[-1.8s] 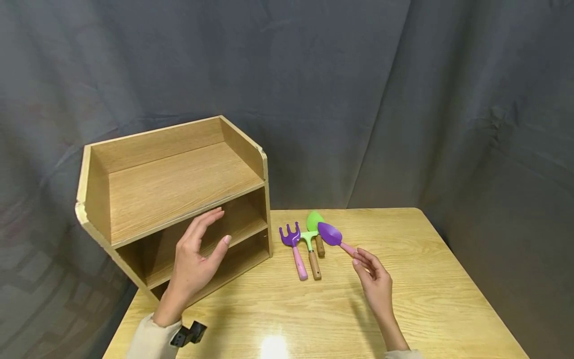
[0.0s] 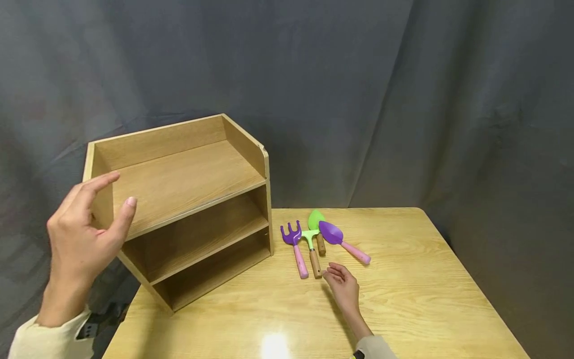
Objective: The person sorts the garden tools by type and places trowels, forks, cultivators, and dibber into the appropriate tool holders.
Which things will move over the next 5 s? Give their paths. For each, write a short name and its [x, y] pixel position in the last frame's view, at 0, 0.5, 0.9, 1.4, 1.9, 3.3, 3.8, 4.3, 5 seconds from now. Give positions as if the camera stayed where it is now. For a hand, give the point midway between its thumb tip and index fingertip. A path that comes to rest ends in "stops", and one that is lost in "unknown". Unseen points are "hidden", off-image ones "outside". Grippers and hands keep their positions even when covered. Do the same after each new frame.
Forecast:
green hand rake with wooden handle: [312, 250] [312, 250] [312, 250] [312, 250] [312, 250] [313, 248] [312, 247] [320, 242] [325, 233]
left hand: [122, 185] [102, 184] [96, 183] [97, 183] [99, 184] [94, 184] [91, 183] stops
right hand: [331, 271] [326, 272] [324, 272] [320, 272] [319, 274] [322, 268] [324, 266] [330, 262] [338, 256]

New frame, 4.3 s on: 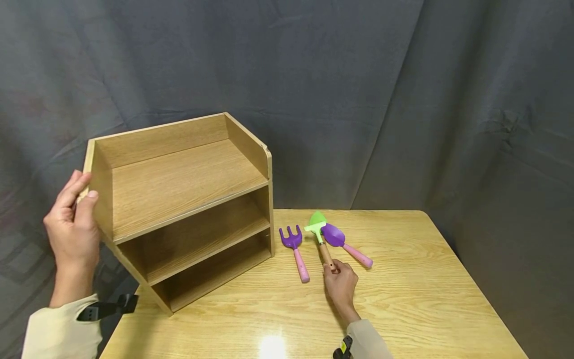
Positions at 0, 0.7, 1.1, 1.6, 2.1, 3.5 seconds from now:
green hand rake with wooden handle: [322, 244] [328, 236] [328, 233] [327, 227] [324, 219] [304, 199]
right hand: [332, 265] [340, 260] [340, 258] [339, 252] [337, 246] [318, 234]

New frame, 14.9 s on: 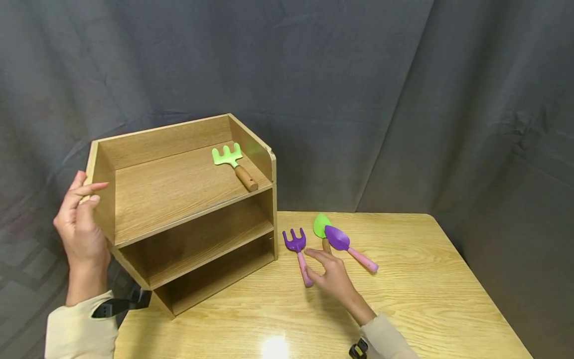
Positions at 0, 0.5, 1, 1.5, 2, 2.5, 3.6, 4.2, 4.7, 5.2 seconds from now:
purple garden fork with pink handle: [300, 255] [300, 255] [300, 255] [300, 255] [300, 255] [301, 255] [302, 255] [303, 252] [307, 247] [311, 245]
right hand: [309, 263] [309, 271] [310, 277] [305, 278] [306, 287] [305, 279] [308, 277] [310, 272] [314, 265] [319, 265]

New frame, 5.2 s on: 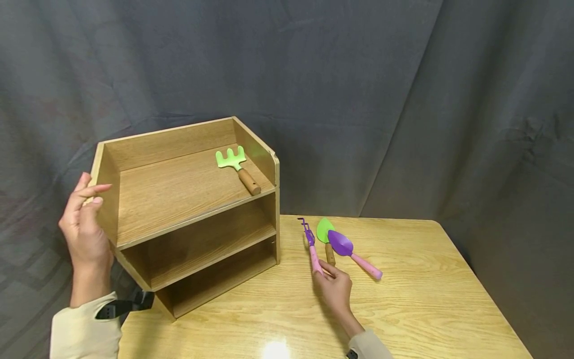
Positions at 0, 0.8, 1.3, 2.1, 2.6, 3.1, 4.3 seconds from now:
purple garden fork with pink handle: [313, 250] [313, 244] [317, 237] [316, 229] [323, 217] [326, 211] [334, 192]
right hand: [321, 270] [327, 263] [335, 257] [337, 252] [347, 242] [357, 237] [366, 220]

